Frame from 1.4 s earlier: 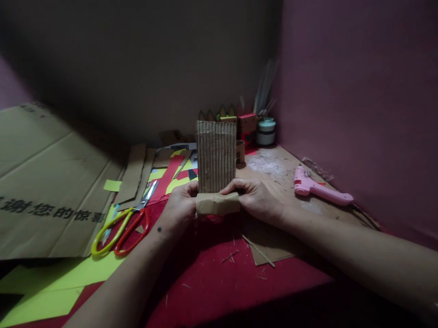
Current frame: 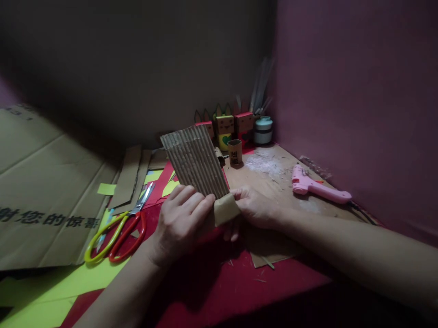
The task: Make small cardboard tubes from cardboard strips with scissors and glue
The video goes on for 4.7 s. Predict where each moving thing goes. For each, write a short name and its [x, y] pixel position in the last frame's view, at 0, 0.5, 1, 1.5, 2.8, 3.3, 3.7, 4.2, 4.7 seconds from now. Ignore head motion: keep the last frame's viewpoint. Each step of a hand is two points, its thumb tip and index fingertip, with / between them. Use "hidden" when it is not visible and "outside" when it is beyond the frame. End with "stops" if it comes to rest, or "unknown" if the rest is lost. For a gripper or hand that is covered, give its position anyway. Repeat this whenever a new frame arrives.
rolled corrugated cardboard strip: [207, 182] [212, 181] [221, 170] [224, 166] [211, 173] [214, 177] [220, 170] [218, 170] [213, 170]
left hand: [216, 212]/[221, 200] [201, 194]/[207, 200] [198, 185]/[197, 190] [212, 187]/[208, 206] [200, 180]/[203, 172] [213, 198]/[217, 192] [209, 200]/[209, 203] [204, 198]/[205, 207] [202, 199]/[205, 204]
right hand: [213, 217]/[206, 214] [217, 206]/[206, 204] [223, 193]/[210, 188] [223, 189]/[210, 186] [224, 198]/[217, 198] [219, 200]/[209, 196] [222, 196]/[209, 193] [220, 194]/[213, 192] [219, 196]/[211, 187]

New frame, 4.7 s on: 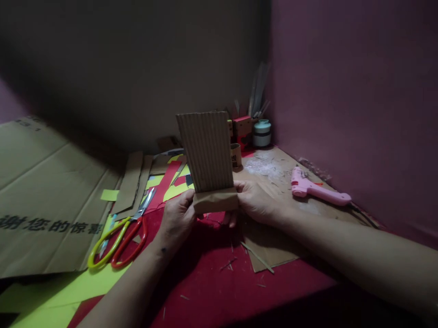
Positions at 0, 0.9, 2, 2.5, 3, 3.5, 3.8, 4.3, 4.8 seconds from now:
rolled corrugated cardboard strip: [211, 175] [204, 175] [209, 176] [207, 178] [212, 181] [222, 179] [225, 180] [218, 182] [218, 181]
left hand: [202, 203]/[204, 209] [203, 204]/[201, 208] [200, 205]/[203, 207] [215, 206]/[214, 200] [220, 210]/[219, 202] [215, 213]/[217, 216] [208, 205]/[213, 212] [218, 208]/[224, 198] [212, 203]/[221, 201]
right hand: [218, 201]/[211, 191] [224, 195]/[219, 193] [218, 197]/[214, 196] [224, 200]/[215, 200] [227, 211]/[217, 205] [228, 206]/[218, 208] [232, 208]/[217, 206] [227, 209]/[221, 207] [223, 206]/[219, 207]

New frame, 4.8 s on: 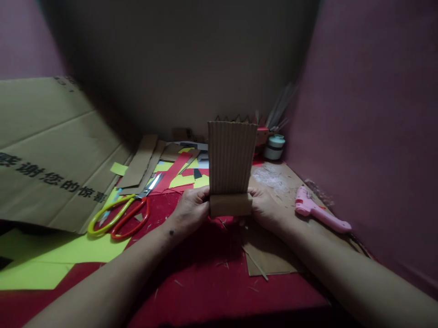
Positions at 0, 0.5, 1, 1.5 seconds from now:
left hand: [221, 199]/[228, 200] [219, 200]/[221, 207] [221, 201]/[222, 207] [221, 197]/[224, 201]

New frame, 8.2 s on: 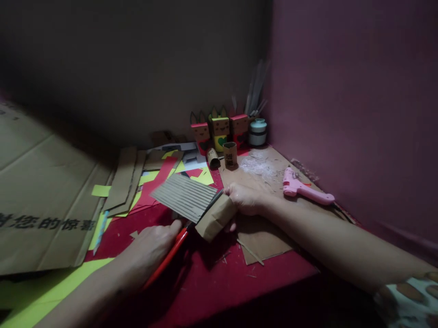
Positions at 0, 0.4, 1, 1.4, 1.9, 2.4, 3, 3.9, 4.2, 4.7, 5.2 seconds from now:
rolled corrugated cardboard strip: [215, 217] [217, 226] [218, 201] [220, 196] [221, 197] [212, 197] [212, 190] [213, 185] [214, 188] [203, 223] [220, 219]
scissors with yellow and red handles: [179, 240] [152, 197] [148, 207] stops
flat cardboard offcut: [183, 196] [159, 167] [148, 181] stops
left hand: [180, 246]/[182, 240] [156, 208]/[153, 198] [200, 198]/[198, 208] [212, 191]/[210, 182] [209, 191]/[205, 188] [210, 193]/[203, 176] [207, 192]/[199, 174] [216, 199]/[218, 192] [202, 193]/[206, 195] [197, 198]/[207, 202] [200, 212]/[202, 215]
right hand: [220, 217]/[210, 216] [214, 227]/[217, 223] [221, 203]/[212, 193] [226, 194]/[214, 188] [221, 198]/[211, 185] [218, 194]/[210, 182] [226, 189]/[225, 179] [223, 194]/[219, 198] [238, 167]/[232, 164] [221, 208]/[213, 199] [231, 189]/[223, 173]

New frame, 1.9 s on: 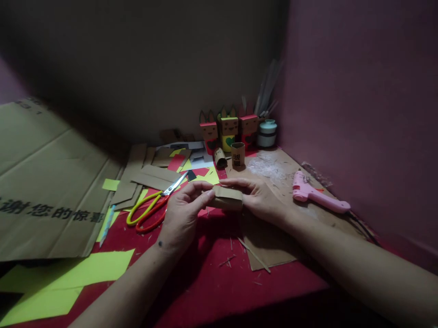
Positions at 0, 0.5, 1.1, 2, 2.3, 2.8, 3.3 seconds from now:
rolled corrugated cardboard strip: [228, 197] [219, 196] [219, 190] [220, 185] [222, 188] [209, 223] [226, 220]
left hand: [216, 190]/[212, 187] [217, 192]/[210, 174] [214, 191]/[206, 173] [223, 199]/[225, 191] [209, 192]/[213, 194] [204, 197]/[213, 201] [206, 211]/[208, 215]
right hand: [228, 198]/[218, 185] [226, 194]/[217, 182] [234, 189]/[233, 179] [230, 194]/[226, 199] [247, 167]/[241, 164] [228, 209]/[220, 199] [239, 189]/[231, 173]

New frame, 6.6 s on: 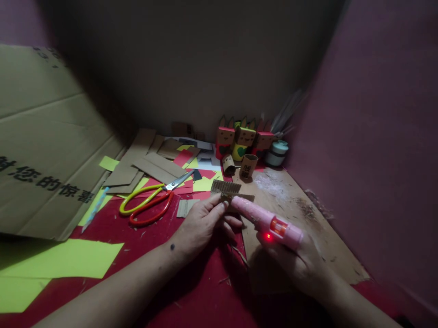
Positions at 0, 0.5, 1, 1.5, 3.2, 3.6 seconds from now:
pink hot glue gun: hidden [276, 221] [280, 220] [284, 217] [312, 211] [300, 204]
left hand: [232, 202]/[243, 200] [231, 201]/[240, 201] [230, 200]/[238, 198] [227, 197]/[233, 198] [224, 192]/[227, 188] [225, 195]/[231, 188]

